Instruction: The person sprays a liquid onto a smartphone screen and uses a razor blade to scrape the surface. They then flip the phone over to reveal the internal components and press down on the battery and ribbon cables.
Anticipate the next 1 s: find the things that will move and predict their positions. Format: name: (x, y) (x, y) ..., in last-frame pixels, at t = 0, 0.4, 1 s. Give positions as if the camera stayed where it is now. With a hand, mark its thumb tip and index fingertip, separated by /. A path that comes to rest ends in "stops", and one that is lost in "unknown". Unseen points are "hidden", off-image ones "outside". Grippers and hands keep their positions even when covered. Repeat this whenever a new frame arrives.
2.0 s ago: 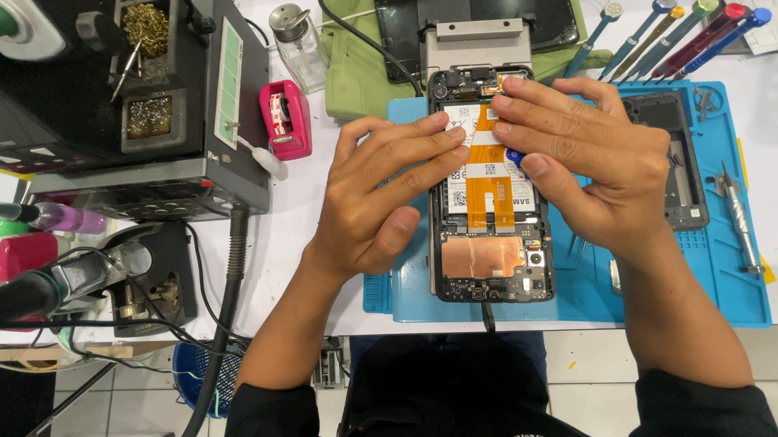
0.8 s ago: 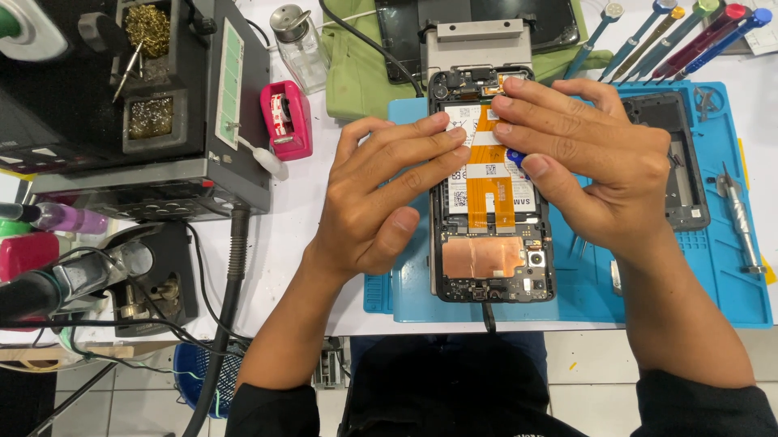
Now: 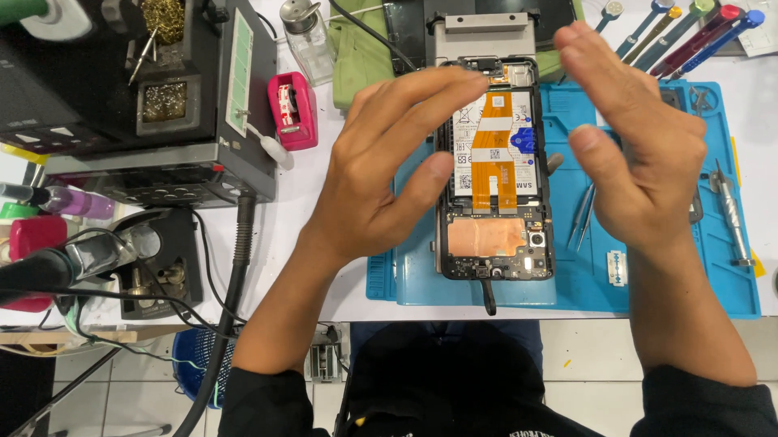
left hand: (448, 154)/(485, 93) (598, 145)/(627, 67) (591, 157)/(623, 82)
right hand: (581, 127)/(571, 55) (758, 153)/outside (735, 167)/(727, 95)

